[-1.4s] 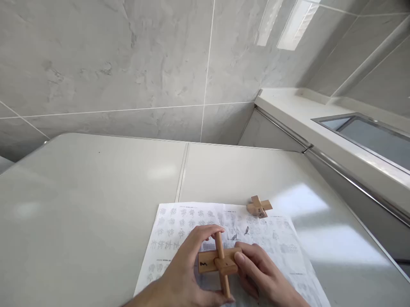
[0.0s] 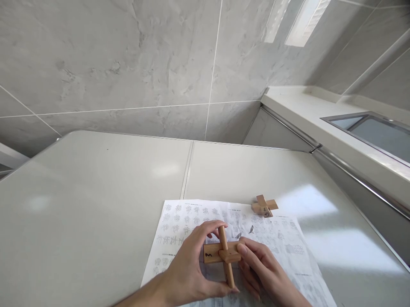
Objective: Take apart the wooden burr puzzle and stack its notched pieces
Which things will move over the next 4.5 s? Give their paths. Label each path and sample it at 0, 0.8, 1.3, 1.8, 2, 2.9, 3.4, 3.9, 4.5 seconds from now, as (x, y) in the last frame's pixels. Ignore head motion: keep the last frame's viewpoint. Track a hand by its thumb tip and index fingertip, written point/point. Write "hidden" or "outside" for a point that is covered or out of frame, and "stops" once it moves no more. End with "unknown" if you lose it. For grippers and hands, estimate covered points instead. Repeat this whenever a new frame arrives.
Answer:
flat wooden piece with T-shaped notch: (229, 255) (230, 245) (230, 251) (229, 261) (229, 260) (176, 207) (172, 205) (174, 203) (169, 211)
flat wooden piece with side notch, marked 3: (218, 252) (221, 246) (223, 239) (225, 236) (225, 236) (229, 237) (228, 240) (225, 250) (224, 283)
flat wooden piece with oval slot: (226, 257) (229, 252) (229, 245) (230, 236) (230, 236) (233, 241) (232, 243) (231, 255) (228, 279)
left hand: (239, 304)/(227, 227) (238, 299)/(234, 237) (238, 292)/(236, 248) (232, 275)/(231, 264) (231, 273)/(230, 264) (181, 208)/(173, 219) (174, 203)/(164, 214) (179, 207)/(175, 208) (222, 267)/(213, 274)
right hand: (237, 244)/(239, 267) (236, 246)/(223, 256) (237, 244)/(236, 263) (237, 242)/(238, 263) (237, 239)/(238, 259) (239, 239)/(225, 249) (239, 241)/(225, 254) (238, 253)/(231, 276) outside/(219, 262)

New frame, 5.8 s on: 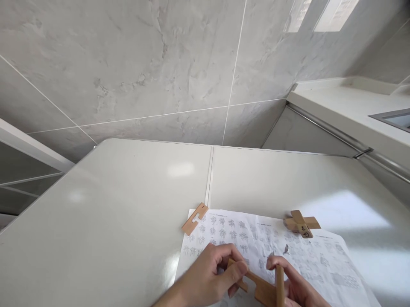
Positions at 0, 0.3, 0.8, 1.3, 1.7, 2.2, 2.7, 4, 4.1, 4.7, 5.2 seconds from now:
flat wooden piece with side notch, marked 3: (254, 284) (255, 281) (255, 282) (257, 277) (259, 280) (244, 271) (212, 242) (223, 243) (222, 243) (209, 224) (204, 217)
flat wooden piece with oval slot: (280, 298) (278, 299) (274, 300) (277, 297) (281, 300) (313, 299) (260, 271) (226, 271) (225, 267) (214, 237) (218, 222)
left hand: (252, 265)/(242, 279) (250, 260)/(240, 276) (248, 256)/(240, 272) (250, 253)/(242, 269) (250, 253)/(244, 267) (233, 254)/(231, 267) (212, 247)/(212, 241) (224, 274)/(233, 254) (221, 268)/(232, 248) (209, 241)/(212, 223) (228, 249)/(233, 229)

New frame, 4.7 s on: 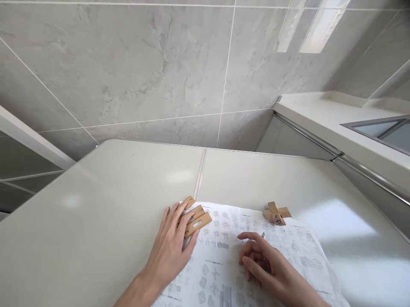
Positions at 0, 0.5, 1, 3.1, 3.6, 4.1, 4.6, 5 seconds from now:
flat wooden piece with side notch, marked 3: (195, 213) (189, 205) stops
flat wooden piece with oval slot: (197, 224) (201, 210) (195, 213) stops
thick notched wooden bar: (276, 214) (276, 214) (276, 214) (234, 264) (241, 287) (241, 290) (240, 290) (240, 287)
thick notched wooden bar: hidden hidden hidden (237, 253) (235, 276) (234, 278) (242, 278) (243, 276)
thick notched wooden bar: hidden hidden hidden (241, 254) (245, 275) (244, 279) (242, 275) (240, 272)
left hand: (194, 229)/(197, 212) (209, 233)/(213, 216) (236, 252)/(237, 258) (245, 302)/(237, 246) outside/(248, 267) outside/(246, 275) outside/(244, 269) outside/(240, 265)
right hand: (243, 252)/(238, 243) (252, 248)/(244, 257) (271, 227)/(266, 224) unknown

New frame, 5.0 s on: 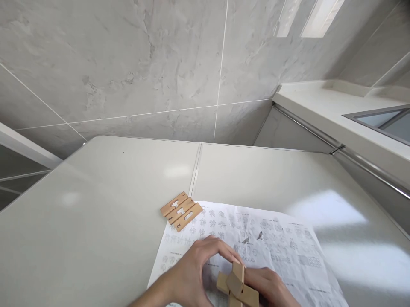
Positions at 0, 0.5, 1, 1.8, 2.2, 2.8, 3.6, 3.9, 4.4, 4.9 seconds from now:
thick notched wooden bar: (236, 293) (240, 287) (240, 282) (225, 248) (230, 257) (238, 279) (238, 291) (239, 294) (239, 297) (223, 250)
thick notched wooden bar: (238, 290) (238, 277) (238, 270) (240, 248) (240, 252) stops
thick notched wooden bar: (236, 278) (236, 269) (235, 263) (221, 233) (227, 239) (237, 257) (248, 274) (250, 278) (253, 287) (263, 245)
left hand: outside/(236, 272) outside/(229, 263) outside/(232, 257) (236, 269)/(224, 238) (241, 285)/(229, 238) outside/(242, 251) outside/(247, 257) outside/(249, 263) outside/(253, 273) (228, 277)/(218, 234)
right hand: (232, 294)/(240, 306) (240, 279)/(234, 275) (242, 278)/(231, 266) (245, 256)/(241, 248) (243, 257)/(241, 243) (246, 269)/(236, 258) (263, 284)/(249, 289) (265, 287)/(251, 295) (270, 297)/(258, 304) (271, 256)/(255, 260)

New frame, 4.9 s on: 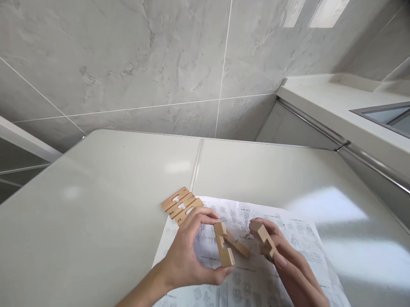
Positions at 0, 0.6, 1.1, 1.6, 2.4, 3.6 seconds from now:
thick notched wooden bar: (224, 245) (224, 248) (225, 247) (219, 254) (216, 254) (150, 245)
thick notched wooden bar: (237, 246) (237, 246) (235, 250) (227, 254) (225, 260) (156, 246)
thick notched wooden bar: (264, 240) (246, 232) (240, 240) (234, 245) (231, 251) (166, 233)
left hand: (228, 271)/(219, 228) (225, 260)/(221, 239) (227, 264)/(231, 231) (233, 272)/(233, 230) (236, 272)/(232, 235) (169, 244)/(157, 223)
right hand: (272, 251)/(255, 254) (253, 244)/(254, 245) (251, 254)/(249, 251) (244, 263)/(238, 253) (239, 269)/(231, 260) (241, 269)/(232, 263)

